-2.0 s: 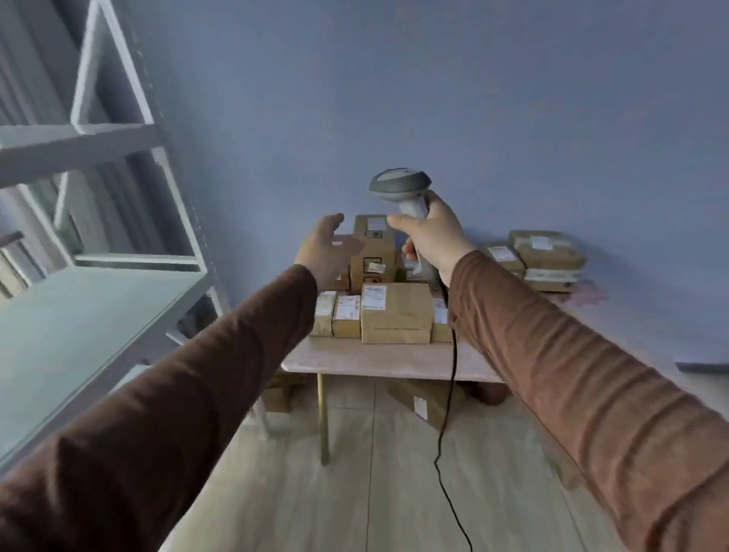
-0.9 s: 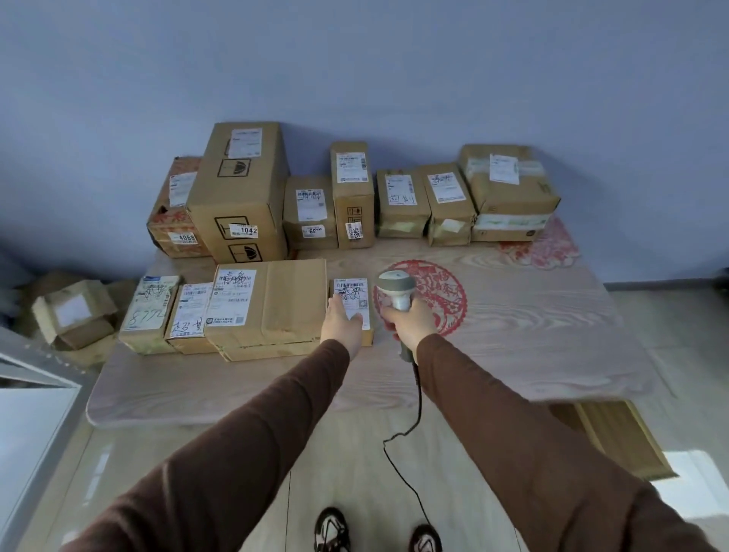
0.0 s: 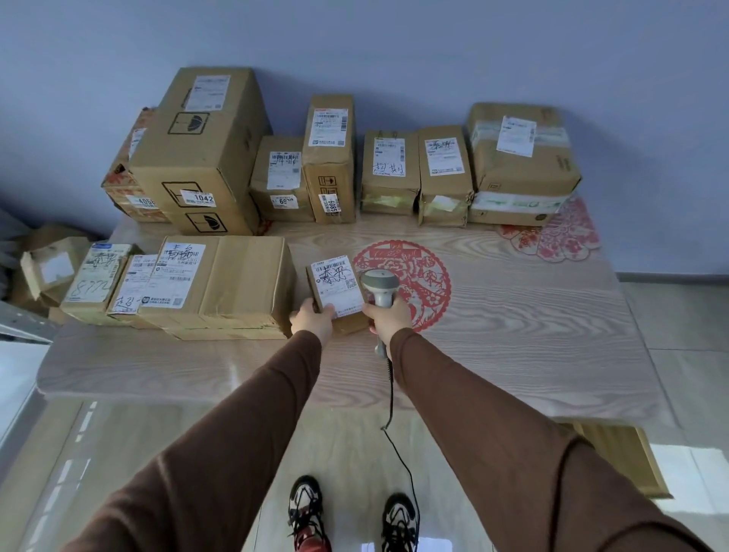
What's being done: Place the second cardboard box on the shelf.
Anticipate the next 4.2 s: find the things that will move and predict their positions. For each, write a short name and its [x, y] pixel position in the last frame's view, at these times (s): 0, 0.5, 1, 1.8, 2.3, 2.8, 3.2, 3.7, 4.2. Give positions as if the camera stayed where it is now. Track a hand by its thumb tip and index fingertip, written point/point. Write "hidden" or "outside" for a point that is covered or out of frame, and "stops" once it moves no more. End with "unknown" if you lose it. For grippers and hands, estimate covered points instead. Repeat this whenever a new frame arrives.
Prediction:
grey corded barcode scanner: [382, 296] [466, 251] [659, 187] [701, 178] [714, 176] [687, 136] [118, 56] hidden hidden
small cardboard box with scribbled white label: [338, 291] [394, 221] [477, 136] [531, 107] [540, 102] [458, 83] outside hidden hidden
left hand: [329, 305]/[316, 303] [393, 262]/[368, 241] [484, 208]/[466, 169] [541, 192]/[514, 136] [548, 192]/[511, 136] [464, 176]/[415, 114] outside unknown
right hand: [362, 309]/[371, 301] [435, 259]/[448, 248] [614, 187]/[634, 172] [663, 186]/[667, 187] [675, 183]/[672, 184] [621, 152]/[619, 153] outside/[67, 112] unknown

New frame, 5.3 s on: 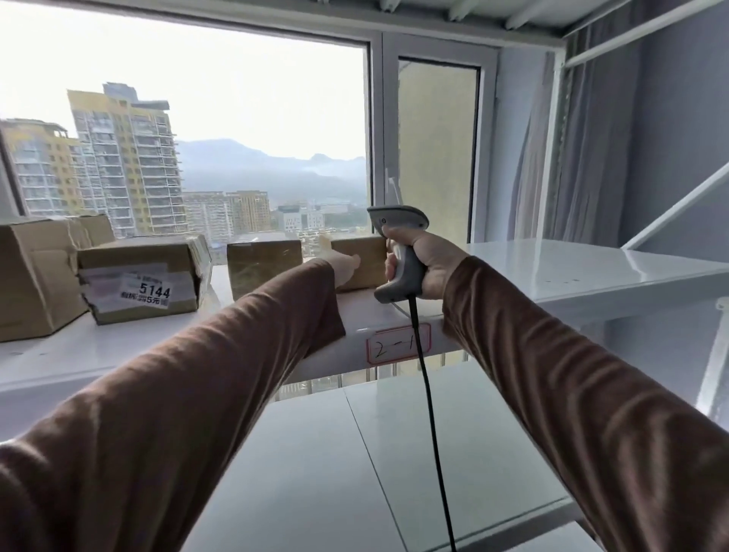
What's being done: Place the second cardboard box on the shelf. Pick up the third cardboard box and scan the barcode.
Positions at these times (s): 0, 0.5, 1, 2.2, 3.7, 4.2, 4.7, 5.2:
grey corded barcode scanner: [402, 245] [424, 251] [711, 305] hidden hidden hidden hidden hidden
left hand: [359, 251]/[338, 262] [363, 246]/[322, 236] [614, 295]/[572, 249] outside unknown
right hand: [376, 234]/[383, 242] [397, 239]/[405, 247] [664, 304]/[674, 307] unknown

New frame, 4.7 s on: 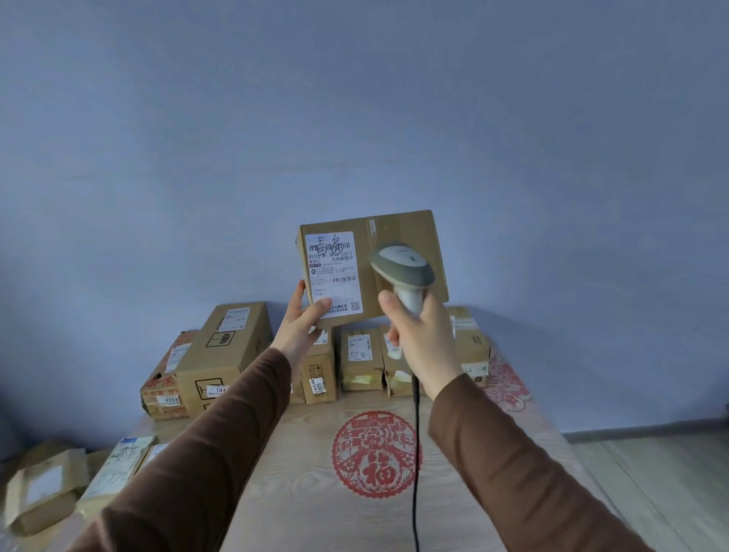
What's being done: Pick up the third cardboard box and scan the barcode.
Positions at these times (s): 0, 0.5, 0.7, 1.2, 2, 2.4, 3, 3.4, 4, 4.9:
grey corded barcode scanner: [406, 286] [374, 295] [374, 287] [374, 285] [400, 258] [231, 239] hidden hidden hidden hidden
wide taped cardboard box: [371, 266] [377, 254] [380, 256] [381, 259] [308, 253] [23, 260] hidden hidden hidden hidden
left hand: [333, 301]/[317, 281] [338, 290]/[320, 270] [341, 292]/[318, 271] [345, 296]/[317, 272] [266, 290]/[260, 275] outside unknown
right hand: [384, 293]/[393, 290] [355, 300]/[366, 300] [356, 292]/[367, 288] [358, 289]/[366, 282] [369, 266]/[384, 260] [198, 258]/[207, 243] unknown

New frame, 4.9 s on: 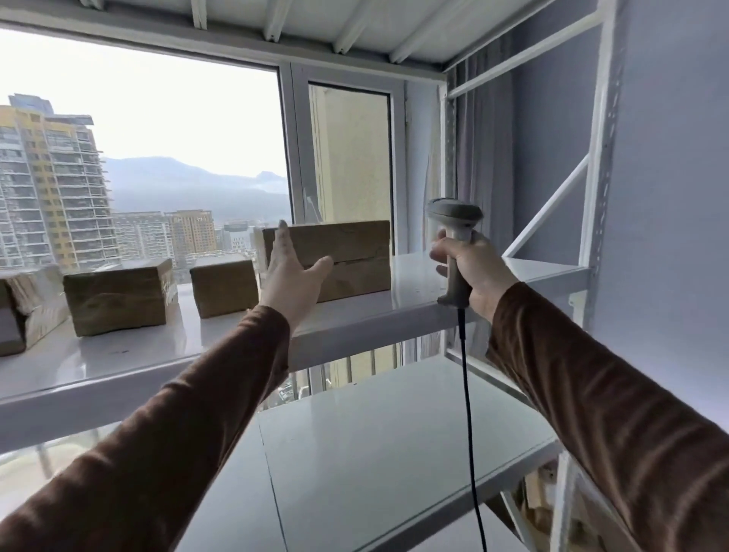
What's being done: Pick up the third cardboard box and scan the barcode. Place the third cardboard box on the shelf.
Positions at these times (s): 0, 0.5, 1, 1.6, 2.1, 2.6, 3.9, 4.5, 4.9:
grey corded barcode scanner: [457, 237] outside outside outside outside outside hidden hidden hidden
left hand: [329, 254]/[280, 218] [614, 382]/[575, 337] outside outside outside outside outside outside outside
right hand: [433, 245]/[436, 236] [715, 404]/[724, 390] outside outside outside outside unknown

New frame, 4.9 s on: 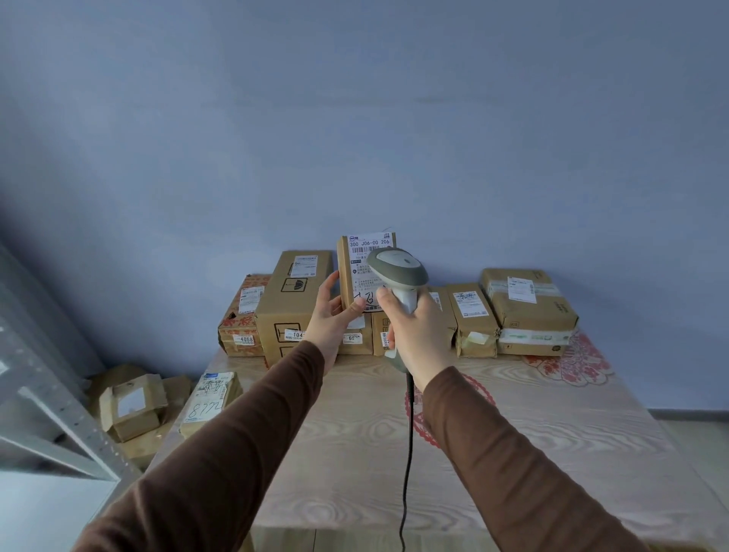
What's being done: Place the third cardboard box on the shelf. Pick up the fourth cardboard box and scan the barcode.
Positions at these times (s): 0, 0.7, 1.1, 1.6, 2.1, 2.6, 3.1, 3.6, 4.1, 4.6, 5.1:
grey corded barcode scanner: [402, 285] [20, 227] hidden outside outside outside outside [139, 293] [231, 377] [232, 407] [283, 387]
small cardboard box with handwritten shipping label: [367, 271] outside hidden hidden outside outside outside stops
small taped box marked 8772: [210, 403] [210, 403] [210, 403] [210, 403] [210, 403] [210, 403] [210, 403] [210, 403] [210, 403] [211, 406] [259, 376]
left hand: [367, 300]/[346, 273] outside unknown
right hand: [382, 286]/[389, 291] outside/[5, 234] unknown

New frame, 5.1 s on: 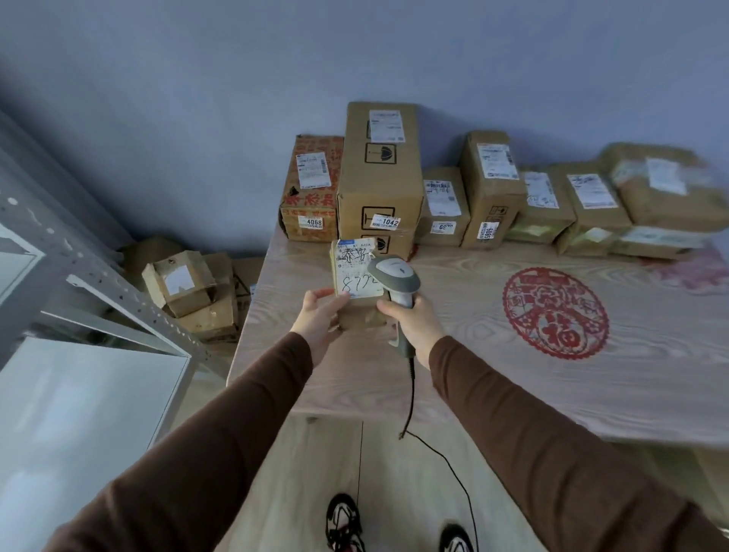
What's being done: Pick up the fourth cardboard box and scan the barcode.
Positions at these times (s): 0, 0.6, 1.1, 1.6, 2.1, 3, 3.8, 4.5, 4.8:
grey corded barcode scanner: [398, 290] outside outside outside outside hidden hidden hidden hidden
small taped box marked 8772: [358, 273] [628, 162] outside outside outside hidden hidden hidden hidden
left hand: [349, 296]/[337, 293] [642, 230]/[612, 186] outside outside outside unknown
right hand: [378, 304]/[385, 296] outside outside outside outside unknown

